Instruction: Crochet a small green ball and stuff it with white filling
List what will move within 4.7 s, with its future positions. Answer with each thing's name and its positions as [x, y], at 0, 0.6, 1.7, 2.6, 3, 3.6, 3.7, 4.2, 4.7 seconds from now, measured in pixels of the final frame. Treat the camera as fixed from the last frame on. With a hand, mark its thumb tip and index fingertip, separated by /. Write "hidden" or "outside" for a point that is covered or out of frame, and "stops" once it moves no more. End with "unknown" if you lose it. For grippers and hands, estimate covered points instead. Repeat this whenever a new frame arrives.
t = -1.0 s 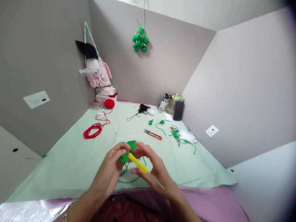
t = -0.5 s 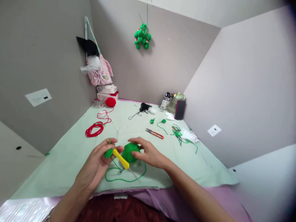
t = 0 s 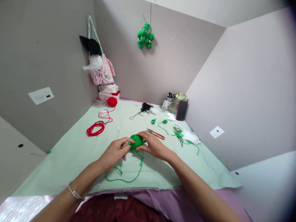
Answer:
yellow-handled crochet hook: [111, 169] [111, 169] [111, 169] [160, 152] [167, 153] [167, 154] [166, 154] [168, 154] [166, 152]
ball of green yarn: [136, 142] [135, 141] [134, 118] [130, 100] stops
small green crochet piece: hidden hidden hidden [142, 149] [149, 151] [149, 151] [150, 151] [145, 151] [145, 150]
left hand: [131, 146]/[134, 144] [133, 137]/[132, 134] [121, 142]/[120, 140] [144, 140]/[145, 140] [150, 150]/[147, 140] [150, 151]/[147, 136] [149, 149]/[148, 139] [148, 148]/[145, 136] [148, 150]/[144, 136]
right hand: [136, 148]/[136, 137] [138, 146]/[134, 136] [135, 113]/[133, 117] [152, 147]/[148, 143] [156, 149]/[153, 148] [152, 149]/[153, 149] [153, 149]/[154, 148] [155, 149]/[151, 149] [154, 147]/[151, 147]

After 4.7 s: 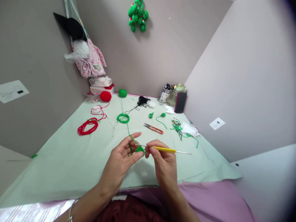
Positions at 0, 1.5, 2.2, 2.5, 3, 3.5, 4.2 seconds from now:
yellow-handled crochet hook: [164, 149] [167, 147] [174, 169] [170, 169] [171, 159] [176, 156] [170, 145]
left hand: [144, 150]/[139, 133] [143, 147]/[143, 136] [141, 151]/[144, 141] [144, 150]/[144, 145] [146, 146]/[143, 135] [142, 145]/[140, 133] [146, 153]/[148, 138]
right hand: [151, 146]/[147, 146] [157, 144]/[151, 146] [158, 159]/[150, 157] [152, 158]/[144, 156] [155, 152]/[148, 150] [161, 151]/[154, 150] [163, 143]/[157, 148]

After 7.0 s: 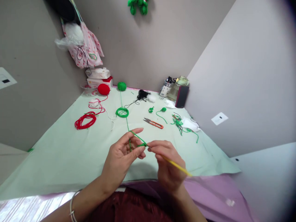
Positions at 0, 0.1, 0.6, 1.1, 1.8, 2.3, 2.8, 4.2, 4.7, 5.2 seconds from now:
yellow-handled crochet hook: [176, 165] [154, 176] [168, 149] [167, 144] [173, 164] [169, 147] [171, 144] [176, 149] [172, 154] [170, 140]
left hand: [147, 145]/[143, 130] [147, 144]/[144, 130] [147, 142]/[144, 129] [145, 142]/[144, 130] [144, 142]/[144, 130] [144, 142]/[144, 131] [144, 142]/[144, 132] [142, 139]/[143, 130] [142, 138]/[144, 131] [143, 140]/[144, 132]
right hand: [155, 152]/[146, 150] [148, 153]/[140, 151] [151, 145]/[145, 143] [154, 141]/[148, 141] [153, 152]/[145, 148] [154, 142]/[148, 143] [156, 142]/[150, 142] [159, 144]/[151, 143] [154, 145]/[148, 142] [161, 140]/[153, 140]

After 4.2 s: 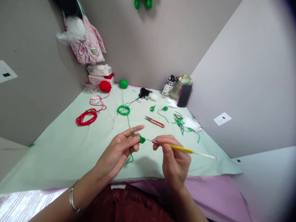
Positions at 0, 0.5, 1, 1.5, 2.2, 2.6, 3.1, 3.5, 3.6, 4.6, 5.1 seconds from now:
yellow-handled crochet hook: [179, 148] [175, 153] [173, 139] [163, 168] [157, 167] [171, 145] [171, 137] [172, 142] [172, 139] [172, 144] [179, 144]
small green crochet piece: [142, 139] [141, 141] [145, 143] [144, 143] [139, 142] [145, 143] [142, 146] [146, 143] [146, 144] [145, 144] [140, 142]
right hand: [161, 143]/[154, 141] [156, 144]/[150, 140] [164, 138]/[155, 139] [149, 151]/[142, 146] [151, 148]/[145, 144] [156, 141]/[150, 140] [164, 137]/[158, 139] [159, 140]/[153, 140] [163, 137]/[156, 139] [160, 140]/[153, 140] [163, 140]/[156, 140]

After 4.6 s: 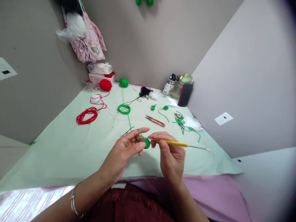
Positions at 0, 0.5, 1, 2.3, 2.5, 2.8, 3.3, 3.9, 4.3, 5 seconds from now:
yellow-handled crochet hook: [174, 143] [180, 143] [175, 138] [180, 146] [170, 142] [173, 138] [180, 152] [178, 152] [164, 158] [173, 138]
small green crochet piece: [146, 143] [141, 141] [146, 142] [142, 139] [147, 143] [146, 142] [145, 142] [142, 140] [142, 139] [145, 143]
right hand: [161, 139]/[154, 139] [164, 139]/[157, 139] [165, 137]/[157, 138] [160, 141]/[154, 138] [157, 138]/[151, 138] [164, 136]/[157, 138] [164, 148]/[156, 145] [159, 144]/[153, 141] [150, 145]/[144, 141] [164, 137]/[156, 138]

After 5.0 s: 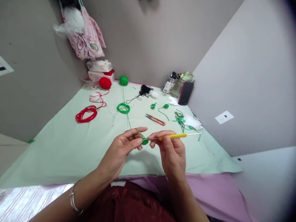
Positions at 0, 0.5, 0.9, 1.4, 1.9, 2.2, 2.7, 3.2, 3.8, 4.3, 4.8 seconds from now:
yellow-handled crochet hook: [173, 137] [162, 167] [174, 142] [172, 142] [179, 140] [174, 138] [176, 155] [170, 144] [169, 142] [178, 145] [180, 147]
small green crochet piece: [145, 141] [144, 141] [144, 139] [146, 142] [141, 137] [146, 140] [143, 141] [146, 142] [145, 141] [144, 141] [143, 139]
right hand: [164, 136]/[156, 137] [149, 149]/[143, 144] [161, 137]/[153, 138] [159, 138]/[153, 137] [163, 137]/[157, 136] [160, 136]/[155, 136] [156, 147]/[148, 143] [157, 139]/[149, 138] [157, 138]/[151, 137] [163, 142]/[154, 139] [163, 141]/[155, 139]

